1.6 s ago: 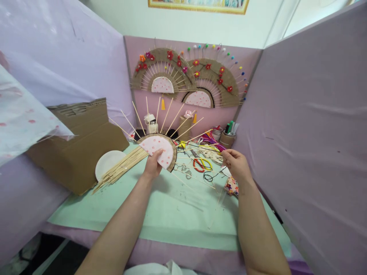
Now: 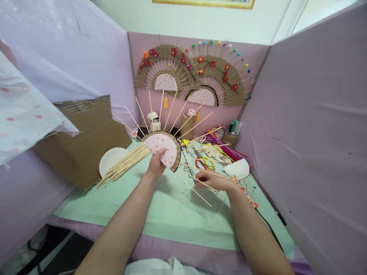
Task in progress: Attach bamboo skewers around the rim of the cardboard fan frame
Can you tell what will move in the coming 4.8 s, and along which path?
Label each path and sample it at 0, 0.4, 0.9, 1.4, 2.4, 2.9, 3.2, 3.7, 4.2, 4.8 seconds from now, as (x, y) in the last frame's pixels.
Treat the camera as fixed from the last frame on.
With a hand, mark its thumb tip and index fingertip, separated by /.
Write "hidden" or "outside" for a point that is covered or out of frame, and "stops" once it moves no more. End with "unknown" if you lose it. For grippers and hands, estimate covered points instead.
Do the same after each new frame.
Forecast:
cardboard fan frame with skewers: (163, 146) (163, 146) (162, 145) (163, 146) (172, 151) (173, 152) (172, 151) (169, 150) (164, 147) (161, 146)
black cord: (193, 176) (196, 175) (203, 171) (200, 169) (197, 173) (196, 171) (199, 174) (208, 170) (212, 159) (210, 164)
left hand: (165, 148)/(166, 144) (165, 147)/(165, 144) (164, 147)/(164, 144) (165, 148)/(165, 144) (173, 153)/(174, 149) (174, 152)/(176, 149) (173, 152)/(175, 149) (171, 152)/(172, 148) (166, 148)/(167, 145) (163, 146)/(163, 142)
right hand: (197, 186)/(201, 188) (200, 182)/(204, 184) (206, 176)/(210, 179) (206, 172)/(201, 167) (196, 164)/(192, 160) (193, 167)/(189, 161) (200, 171)/(193, 167) (216, 171)/(209, 171) (220, 163)/(216, 160) (215, 167)/(211, 167)

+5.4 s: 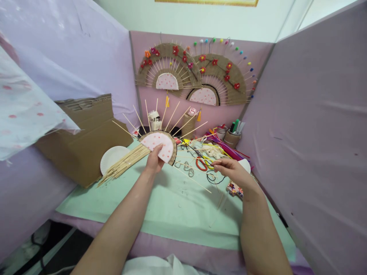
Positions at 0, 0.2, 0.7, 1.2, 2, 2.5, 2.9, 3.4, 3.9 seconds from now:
black cord: (210, 164) (210, 163) (213, 158) (212, 159) (212, 159) (212, 160) (212, 159) (213, 157) (213, 161)
right hand: (214, 166)/(212, 166) (215, 165)/(213, 165) (219, 160)/(216, 162) (217, 162)/(216, 163) (217, 162)/(216, 162) (216, 163)/(216, 165) (217, 162)/(217, 163) (218, 159)/(216, 161) (216, 164)/(214, 166)

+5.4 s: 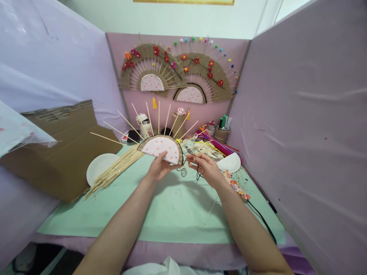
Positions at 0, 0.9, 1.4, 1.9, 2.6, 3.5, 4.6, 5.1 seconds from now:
cardboard fan frame with skewers: (162, 147) (156, 146) (151, 145) (170, 154) (177, 157) (172, 154) (170, 152) (188, 165)
black cord: (197, 167) (198, 163) (205, 159) (203, 161) (206, 161) (210, 157) stops
left hand: (168, 151)/(172, 149) (168, 157)/(170, 150) (162, 153)/(164, 148) (176, 163)/(180, 157) (183, 169)/(187, 164) (177, 165)/(185, 159) (172, 163)/(183, 155) (188, 176)/(200, 174)
right hand: (195, 158)/(196, 160) (200, 158)/(201, 158) (211, 159)/(211, 158) (207, 152)/(209, 155) (210, 151)/(212, 154) (217, 150)/(218, 154) (214, 155)/(215, 156) (211, 150)/(212, 153)

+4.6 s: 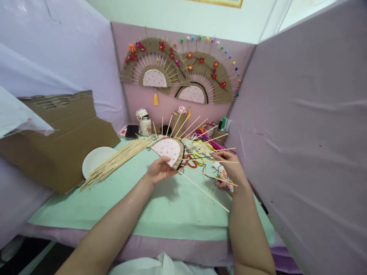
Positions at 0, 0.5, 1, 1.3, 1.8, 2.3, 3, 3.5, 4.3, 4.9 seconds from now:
cardboard fan frame with skewers: (170, 150) (187, 163) (183, 160) (184, 161) (184, 161) (183, 160) (181, 159) (177, 156) (170, 152) (187, 166)
left hand: (171, 160)/(182, 153) (187, 174)/(198, 173) (184, 172)/(192, 169) (184, 173)/(192, 170) (184, 173)/(191, 170) (184, 173)/(195, 169) (182, 171)/(194, 164) (178, 166)/(190, 161) (169, 162)/(181, 157) (181, 175)/(197, 169)
right hand: (213, 155)/(213, 156) (210, 150)/(211, 153) (210, 150)/(212, 153) (210, 151)/(211, 153) (209, 151)/(211, 154) (211, 150)/(212, 153) (214, 149)/(215, 151) (215, 150)/(216, 153) (231, 149)/(234, 148) (215, 149)/(220, 149)

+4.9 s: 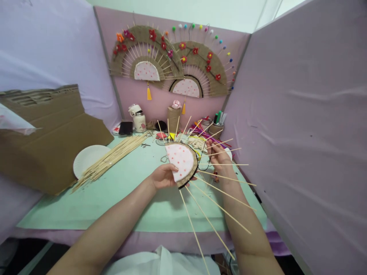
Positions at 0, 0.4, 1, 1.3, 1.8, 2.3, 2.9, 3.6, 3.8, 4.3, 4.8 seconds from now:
cardboard fan frame with skewers: (182, 161) (179, 160) (176, 159) (176, 160) (171, 157) (161, 162) (164, 166) (166, 168) (164, 167) (151, 156) (149, 155)
black cord: (204, 151) (202, 151) (202, 150) (203, 152) (204, 150) (209, 151) (203, 150) (190, 155) (185, 151) (175, 142) (167, 156)
left hand: (177, 171)/(192, 163) (176, 169)/(188, 162) (174, 171)/(190, 158) (175, 171)/(190, 159) (168, 170)/(185, 159) (157, 175)/(174, 161) (159, 179)/(176, 165) (161, 182)/(179, 169) (160, 180)/(177, 166) (148, 166)/(163, 151) (146, 166)/(161, 149)
right hand: (210, 144)/(216, 143) (210, 144)/(215, 143) (209, 145)/(214, 143) (211, 144)/(216, 143) (217, 144)/(220, 142) (229, 144)/(233, 140) (218, 142)/(223, 140) (198, 146)/(201, 142) (190, 145)/(191, 144) (184, 133)/(183, 135) (170, 142)/(165, 141)

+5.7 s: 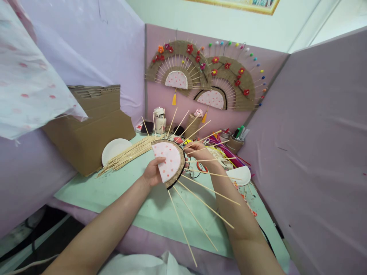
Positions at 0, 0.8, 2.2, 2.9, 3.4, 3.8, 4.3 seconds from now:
cardboard fan frame with skewers: (169, 160) (169, 163) (174, 170) (172, 172) stops
black cord: (188, 162) (187, 158) (189, 155) (187, 157) (193, 145) (199, 142) (201, 142)
left hand: (167, 161)/(179, 154) (165, 169)/(179, 155) (167, 176)/(183, 165) (166, 164)/(178, 158) (166, 164)/(182, 157) (167, 165)/(181, 157) (167, 166)/(179, 161)
right hand: (184, 150)/(184, 153) (186, 148)/(187, 149) (186, 141)/(188, 139) (182, 145)/(183, 141) (202, 136)/(204, 134) (214, 132)/(216, 129) (216, 132)/(219, 129)

